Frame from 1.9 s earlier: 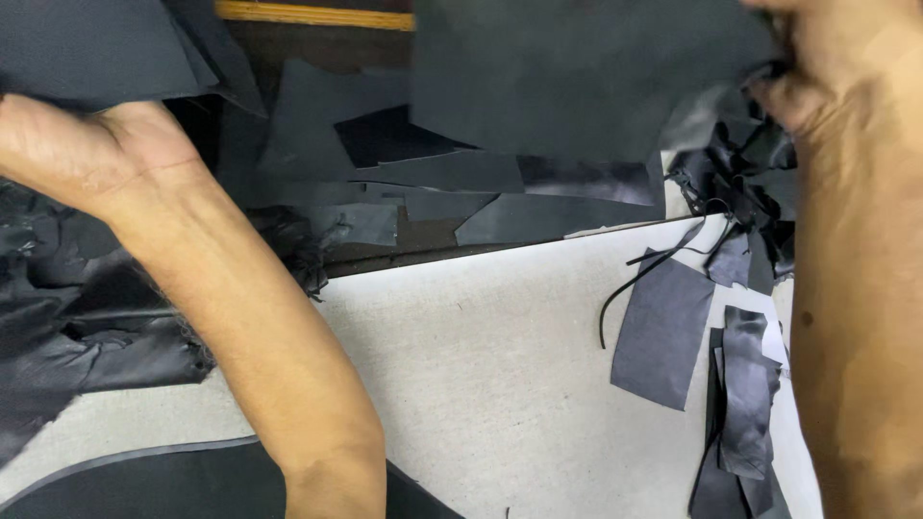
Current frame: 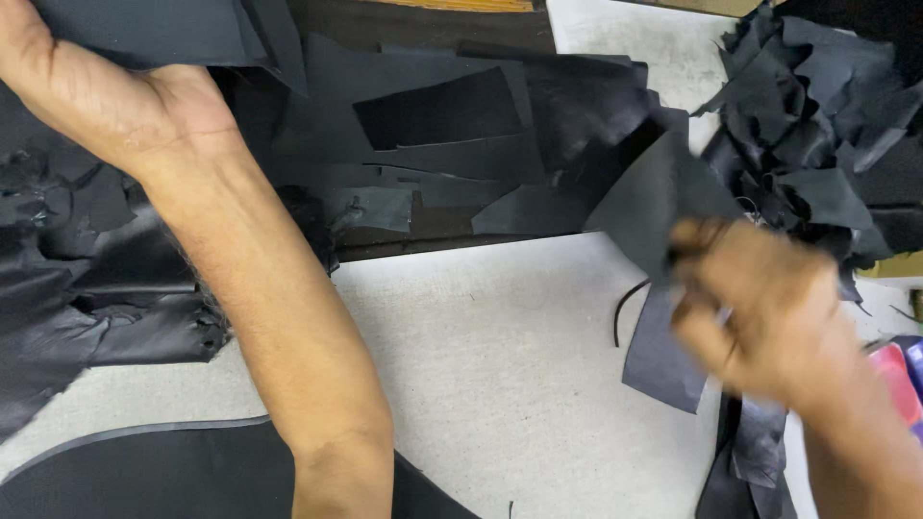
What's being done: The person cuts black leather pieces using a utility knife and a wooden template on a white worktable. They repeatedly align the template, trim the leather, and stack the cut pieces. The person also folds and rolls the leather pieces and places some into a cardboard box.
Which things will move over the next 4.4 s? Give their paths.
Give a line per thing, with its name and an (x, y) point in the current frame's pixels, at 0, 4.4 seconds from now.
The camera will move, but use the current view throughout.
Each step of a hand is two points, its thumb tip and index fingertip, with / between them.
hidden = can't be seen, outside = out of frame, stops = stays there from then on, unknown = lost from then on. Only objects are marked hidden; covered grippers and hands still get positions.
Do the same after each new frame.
black leather piece with orange marking: (663, 199) (507, 353)
stack of cut black leather pieces: (166, 29) (231, 25)
right hand: (702, 285)/(696, 279) (579, 352)/(631, 307)

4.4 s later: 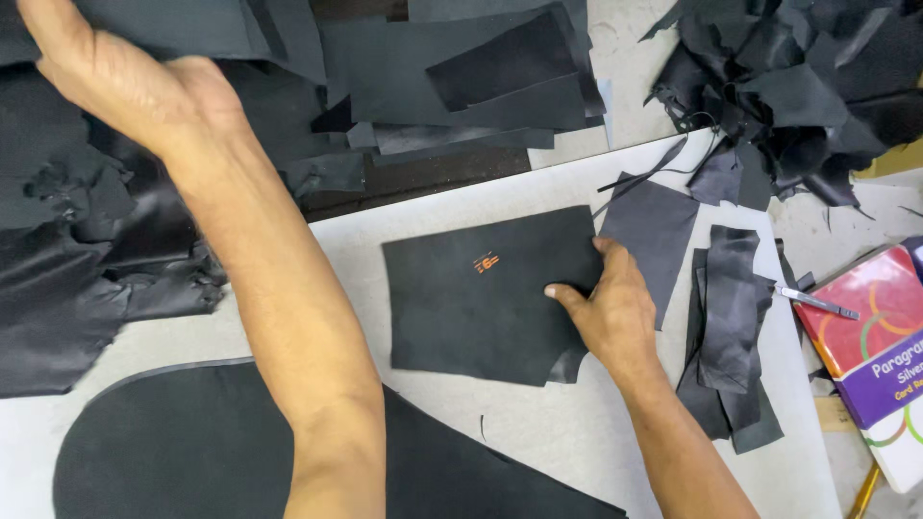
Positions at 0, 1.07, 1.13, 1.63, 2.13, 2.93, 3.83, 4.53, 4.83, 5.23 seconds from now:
black leather piece with orange marking: (490, 296) (463, 37) (484, 40) (479, 62) (329, 36) hidden hidden hidden hidden hidden
stack of cut black leather pieces: (180, 29) outside outside outside outside outside (465, 51) (459, 58) (457, 60) (451, 50)
left hand: outside outside outside outside outside (371, 69)/(374, 25) (478, 105)/(455, 75) (444, 122)/(446, 113) (442, 169)/(466, 80) (442, 129)/(450, 61)
right hand: (558, 287)/(605, 239) outside outside (483, 23)/outside outside (602, 118)/(608, 102) (553, 71)/(568, 76) (534, 61)/(545, 61) (558, 144)/(588, 51) (571, 127)/(591, 45)

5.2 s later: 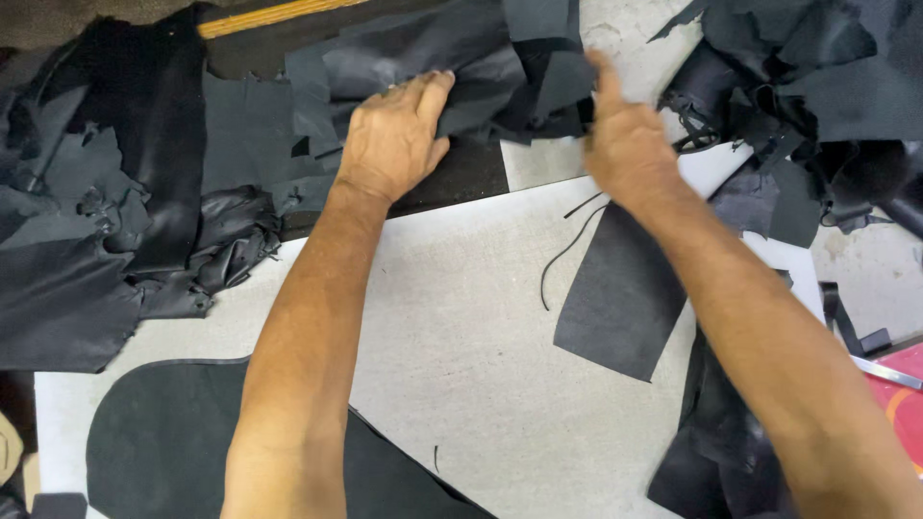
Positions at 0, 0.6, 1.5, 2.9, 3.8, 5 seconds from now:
stack of cut black leather pieces: (433, 69) (431, 73) outside outside outside outside
bunch of narrow black leather pieces: (714, 432) (714, 432) hidden (734, 390) outside outside
left hand: (443, 145)/(446, 76) (468, 154)/(449, 74) outside outside outside outside
right hand: (589, 138)/(611, 46) (542, 92)/(536, 86) (696, 505)/(657, 472) (754, 455)/(751, 439) outside (508, 512)/(517, 497)

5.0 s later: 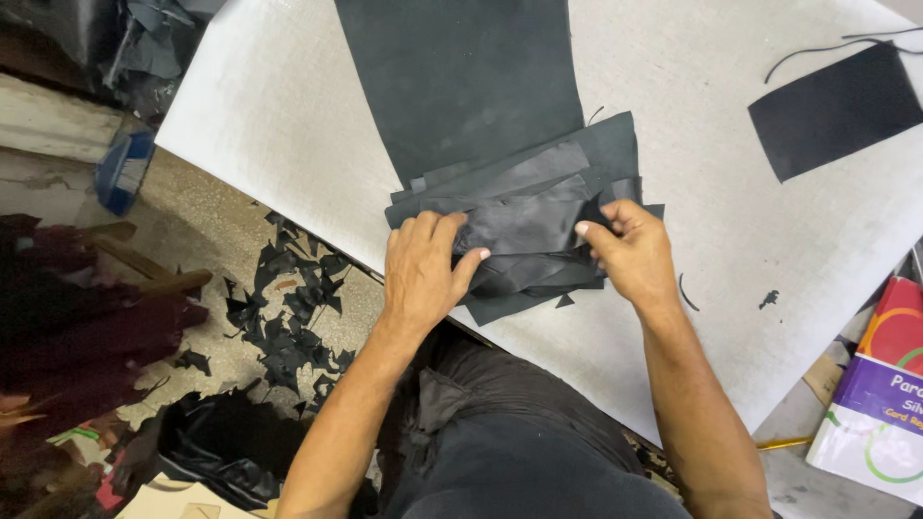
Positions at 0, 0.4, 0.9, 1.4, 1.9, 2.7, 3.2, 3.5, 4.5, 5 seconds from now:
bunch of narrow black leather pieces: (534, 223) (513, 226) (511, 213) hidden hidden hidden hidden hidden hidden hidden
left hand: (487, 256)/(463, 214) (485, 277)/(460, 250) (474, 243)/(478, 227) (481, 217)/(480, 212) (491, 261)/(499, 216) (512, 250)/(523, 181) (513, 252)/(516, 220) (516, 267)/(504, 242) (504, 285)/(506, 263) (491, 239)/(479, 213)
right hand: (582, 225)/(592, 224) (542, 252)/(532, 218) (503, 257)/(506, 221) (510, 227)/(506, 208) (540, 268)/(530, 235) (539, 258)/(551, 220) (550, 239)/(540, 219) (555, 257)/(555, 235) (579, 273)/(583, 261) (567, 237)/(575, 213)

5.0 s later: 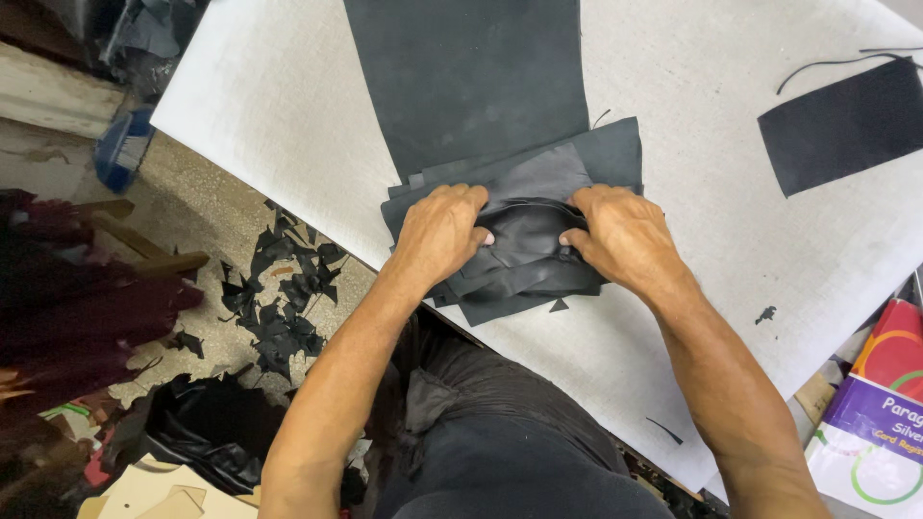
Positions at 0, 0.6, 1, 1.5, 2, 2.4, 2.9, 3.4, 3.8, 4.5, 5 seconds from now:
stack of cut black leather pieces: (522, 228) (520, 228) (521, 222) (523, 218) (527, 217) (536, 172) (512, 172) (505, 200) (508, 283) (505, 260) (503, 230)
large curved black leather panel: (470, 79) (470, 79) (470, 79) (470, 79) (470, 79) (470, 79) (470, 79) (457, 40) (481, 121) (487, 115) (485, 101)
bunch of narrow black leather pieces: hidden hidden (518, 212) (552, 214) (536, 220) hidden hidden hidden hidden hidden hidden
left hand: (489, 238)/(478, 211) (486, 252)/(474, 225) (470, 242)/(444, 181) (550, 275)/(543, 207) (525, 301)/(531, 246) (512, 181)/(499, 179) (408, 161)/(430, 137) (479, 219)/(480, 189) (493, 333)/(483, 275) (494, 293)/(486, 210) (490, 283)/(476, 218)
right hand: (566, 240)/(576, 216) (584, 242)/(599, 229) (583, 208)/(599, 155) (599, 319)/(588, 305) (571, 282)/(571, 306) (542, 246)/(527, 221) (553, 203)/(515, 153) (536, 236)/(500, 172) (542, 316)/(522, 262) (541, 291)/(507, 229) (528, 251)/(505, 196)

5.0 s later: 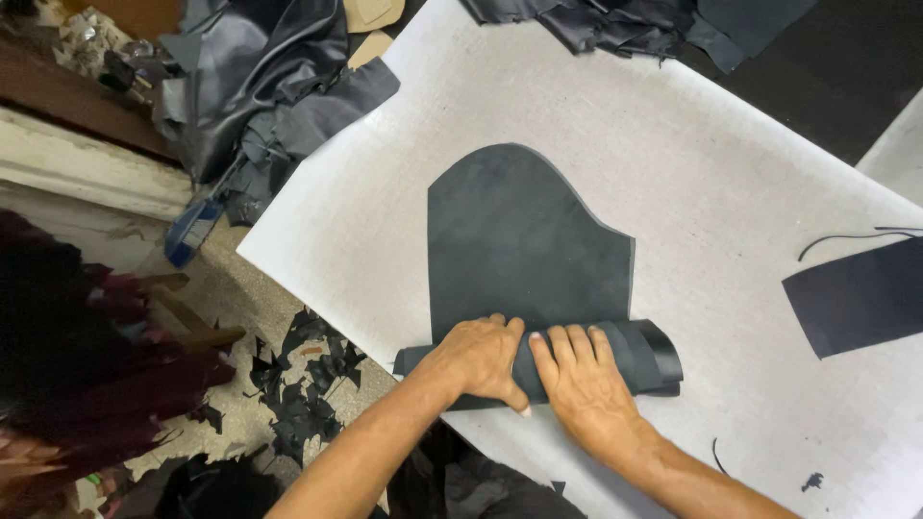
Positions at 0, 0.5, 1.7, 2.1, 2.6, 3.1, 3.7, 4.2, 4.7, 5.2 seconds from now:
stack of cut black leather pieces: (537, 363) (535, 306) (525, 323) (639, 379) (608, 346) (606, 348) (578, 312) (576, 315) stops
large curved black leather panel: (526, 259) (523, 248) (533, 341) (654, 393) (620, 355) (615, 362) (585, 324) (583, 327) (581, 330) (579, 334)
left hand: (523, 417)/(511, 346) (526, 349)/(529, 283) (502, 312)/(531, 280) (668, 400)/(634, 304) (627, 374)/(601, 285) (617, 379)/(593, 293) (566, 349)/(558, 280) unknown
right hand: (560, 384)/(540, 334) (560, 354)/(544, 280) (554, 353)/(563, 291) (671, 430)/(666, 415) outside outside outside outside outside outside

